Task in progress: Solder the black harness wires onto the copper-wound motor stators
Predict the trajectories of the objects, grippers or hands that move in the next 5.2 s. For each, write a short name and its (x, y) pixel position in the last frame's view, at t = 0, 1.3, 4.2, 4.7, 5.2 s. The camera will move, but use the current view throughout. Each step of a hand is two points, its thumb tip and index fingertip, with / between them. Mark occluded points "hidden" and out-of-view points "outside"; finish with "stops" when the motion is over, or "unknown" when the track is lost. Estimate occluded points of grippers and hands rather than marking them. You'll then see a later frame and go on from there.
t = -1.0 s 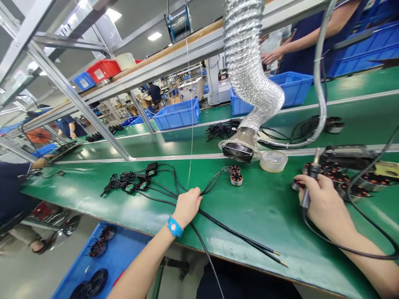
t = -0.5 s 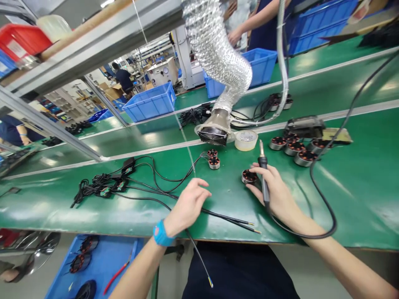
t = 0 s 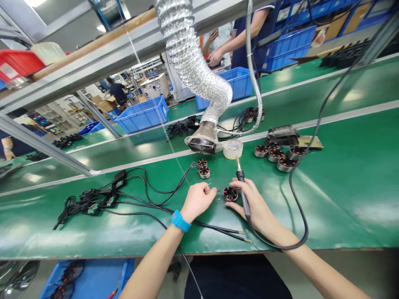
soldering iron: (243, 191) (240, 194) hidden hidden (231, 197)
copper-wound motor stator: (231, 194) (227, 196) hidden hidden (216, 190)
left hand: (217, 188)/(209, 197) (227, 203)/(224, 208) unknown

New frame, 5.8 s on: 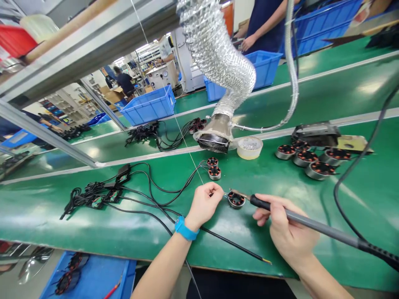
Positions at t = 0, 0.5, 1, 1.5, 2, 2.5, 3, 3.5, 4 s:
soldering iron: (293, 216) (288, 219) (292, 220) (250, 203) (245, 205) (283, 211) (291, 223) (298, 223) (293, 220)
right hand: (270, 201)/(257, 196) (262, 205)/(250, 201) (270, 204)/(257, 199) (236, 195)/(229, 183) (235, 200)/(226, 191) (259, 198)/(256, 188) (265, 208)/(255, 208) (270, 206)/(260, 205) (266, 204)/(258, 199)

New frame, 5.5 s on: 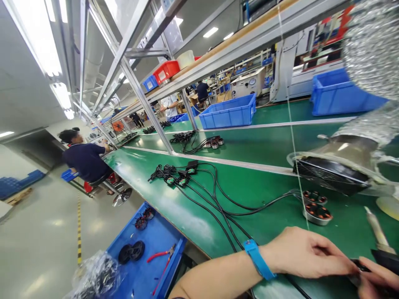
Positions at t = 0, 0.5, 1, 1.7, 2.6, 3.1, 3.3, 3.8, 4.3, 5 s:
copper-wound motor stator: hidden (385, 289) (383, 285) (382, 286) (382, 286) (393, 289) (396, 294) outside outside outside
black harness cable: hidden (230, 217) (235, 218) (236, 220) (235, 219) (230, 216) (221, 209) (229, 222) (236, 222) (235, 222)

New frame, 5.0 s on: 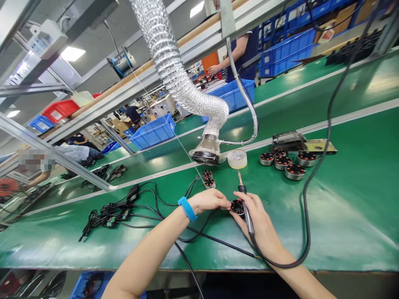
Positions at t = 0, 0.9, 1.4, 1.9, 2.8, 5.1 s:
soldering iron: (246, 210) (237, 203) (232, 203) (239, 203) (237, 205) hidden
copper-wound motor stator: (238, 207) (231, 205) (228, 206) (231, 203) (232, 204) (197, 179)
left hand: (235, 207)/(230, 210) (231, 209)/(223, 209) (224, 206)/(217, 208) (236, 214)/(227, 216) (221, 201)/(221, 210) (182, 217)/(177, 212)
right hand: (236, 209)/(234, 194) (229, 203)/(221, 190) (226, 203)/(217, 192) (234, 200)/(226, 190) (229, 203)/(223, 191) unknown

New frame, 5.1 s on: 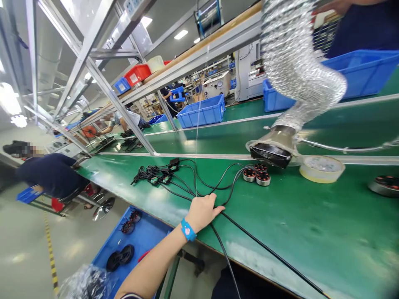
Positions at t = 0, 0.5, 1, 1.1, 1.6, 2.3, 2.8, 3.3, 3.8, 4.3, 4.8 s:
soldering iron: hidden hidden (317, 225) (316, 231) (313, 235) (307, 236) (310, 235) (319, 237) (325, 234) (321, 234) (336, 227)
copper-wound motor stator: hidden hidden (294, 224) (286, 222) (288, 224) (286, 226) (288, 225) (294, 223) (298, 221) (298, 223) (295, 224)
black harness cable: (209, 197) (202, 184) (207, 185) stops
black harness cable: (229, 219) (229, 219) (229, 219) (229, 219) (229, 219) (229, 219) (229, 219) (229, 219) (217, 194) (213, 197) (214, 197)
left hand: (223, 207)/(216, 200) (206, 186)/(202, 188) (258, 204)/(262, 219) (262, 200)/(263, 215) (276, 213)/(275, 223) (278, 215)/(274, 227) (286, 225)/(280, 235) (295, 244)/(287, 251) (271, 212)/(269, 210) (294, 216)/(284, 219) (288, 210)/(282, 210)

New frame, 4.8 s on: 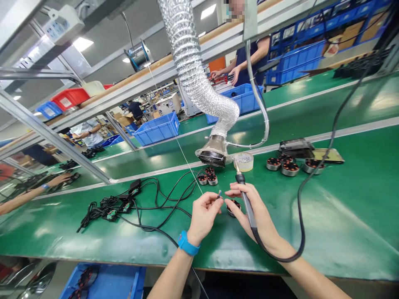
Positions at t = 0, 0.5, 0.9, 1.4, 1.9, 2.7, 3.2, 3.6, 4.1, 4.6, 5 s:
soldering iron: (247, 202) (246, 200) (240, 208) (239, 211) (244, 211) (267, 214) (262, 213) (266, 212) (264, 210) (245, 209) (236, 211)
left hand: (224, 200)/(222, 201) (226, 202)/(224, 205) (217, 200)/(216, 205) (223, 205)/(222, 205) (225, 211)/(224, 214) (220, 198)/(220, 201) (220, 197)/(220, 200) (221, 197)/(220, 200) (220, 197)/(220, 200) (221, 199)/(220, 203) (224, 201)/(222, 208)
right hand: (229, 199)/(232, 189) (226, 200)/(230, 189) (219, 203)/(229, 196) (220, 207)/(223, 200) (230, 207)/(229, 201) (249, 203)/(241, 201) (243, 204)/(236, 203) (249, 202)/(240, 201) (248, 201)/(240, 201) (233, 201)/(229, 192) (228, 204)/(220, 195)

